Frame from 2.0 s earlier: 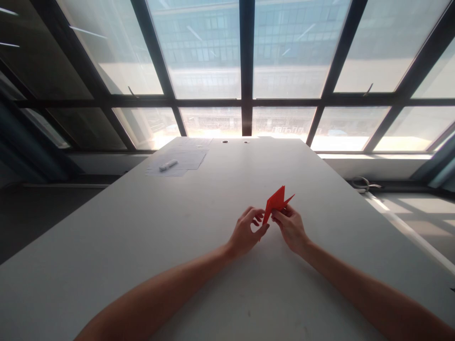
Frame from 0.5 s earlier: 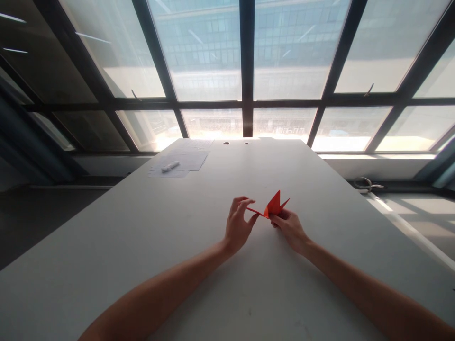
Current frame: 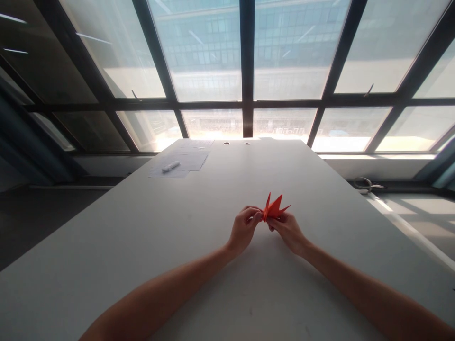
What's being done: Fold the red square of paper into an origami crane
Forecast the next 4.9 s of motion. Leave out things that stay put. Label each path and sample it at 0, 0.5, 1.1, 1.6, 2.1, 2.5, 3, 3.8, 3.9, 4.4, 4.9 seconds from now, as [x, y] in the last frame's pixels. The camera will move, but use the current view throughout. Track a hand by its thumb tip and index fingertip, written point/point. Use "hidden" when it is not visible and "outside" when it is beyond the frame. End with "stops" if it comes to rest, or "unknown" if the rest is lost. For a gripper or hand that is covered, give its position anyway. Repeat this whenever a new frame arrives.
left hand: [263, 213]/[263, 218] [265, 217]/[266, 213] [265, 218]/[262, 216] [266, 221]/[263, 218] [265, 217]/[265, 214] [266, 219]/[266, 215] [264, 217]/[264, 215] [263, 215]/[265, 216] [263, 214]/[263, 208] [267, 220]/[268, 216] [263, 213]/[265, 213]

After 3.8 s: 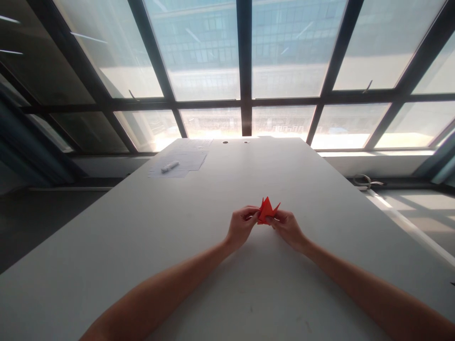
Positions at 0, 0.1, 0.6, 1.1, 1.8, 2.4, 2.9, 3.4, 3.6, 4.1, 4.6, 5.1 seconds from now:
left hand: [262, 213]/[264, 214] [262, 212]/[263, 206] [267, 218]/[268, 214] [262, 211]/[265, 211] [259, 210]/[260, 213] [260, 211]/[257, 209] [259, 211]/[257, 210] [260, 212]/[255, 211] [258, 211]/[257, 210] [260, 211]/[259, 212] [262, 213]/[260, 214] [263, 213]/[264, 210]

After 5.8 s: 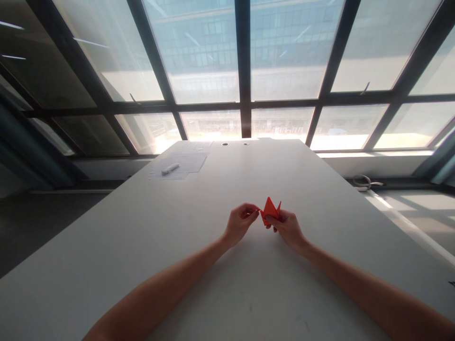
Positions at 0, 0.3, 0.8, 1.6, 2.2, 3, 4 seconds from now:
right hand: [266, 216]/[266, 218] [266, 218]/[266, 221] [266, 218]/[267, 224] [265, 218]/[265, 222] [266, 218]/[265, 222] [264, 220]/[264, 222] [277, 207]/[269, 213]

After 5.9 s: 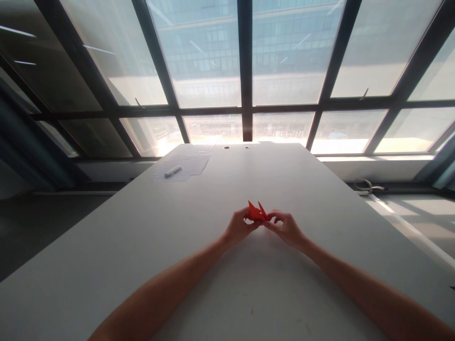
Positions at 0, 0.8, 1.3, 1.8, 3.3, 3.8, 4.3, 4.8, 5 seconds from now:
red paper origami crane: [257, 214] [265, 216] [267, 214] [266, 214] [263, 217] [263, 220] [265, 222] [266, 218] [266, 218]
left hand: [264, 221]/[262, 217] [260, 219]/[268, 216] [259, 220]/[270, 215] [255, 212]/[254, 201] [261, 213]/[265, 217] [263, 215]/[265, 218] [267, 219]/[264, 207] [267, 222]/[259, 198] [267, 222]/[259, 198]
right hand: [265, 220]/[262, 219] [269, 214]/[263, 214] [272, 213]/[266, 212] [273, 212]/[268, 214] [263, 221]/[261, 228] [267, 216]/[264, 220] stops

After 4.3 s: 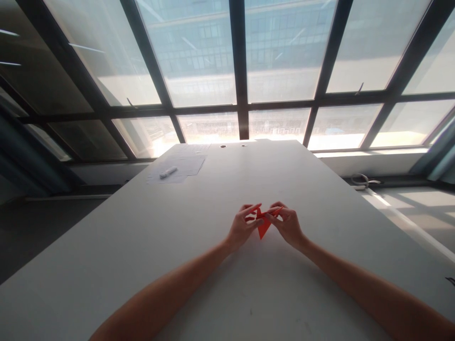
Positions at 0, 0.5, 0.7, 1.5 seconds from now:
red paper origami crane: [263, 222] [263, 218] [263, 217] [280, 186]
left hand: [264, 218]/[262, 206] [265, 222]/[256, 198] [264, 222]/[256, 198] [251, 213]/[253, 204]
right hand: [266, 214]/[265, 215] [265, 215]/[264, 215] [266, 215]/[264, 215] [286, 178]/[289, 175]

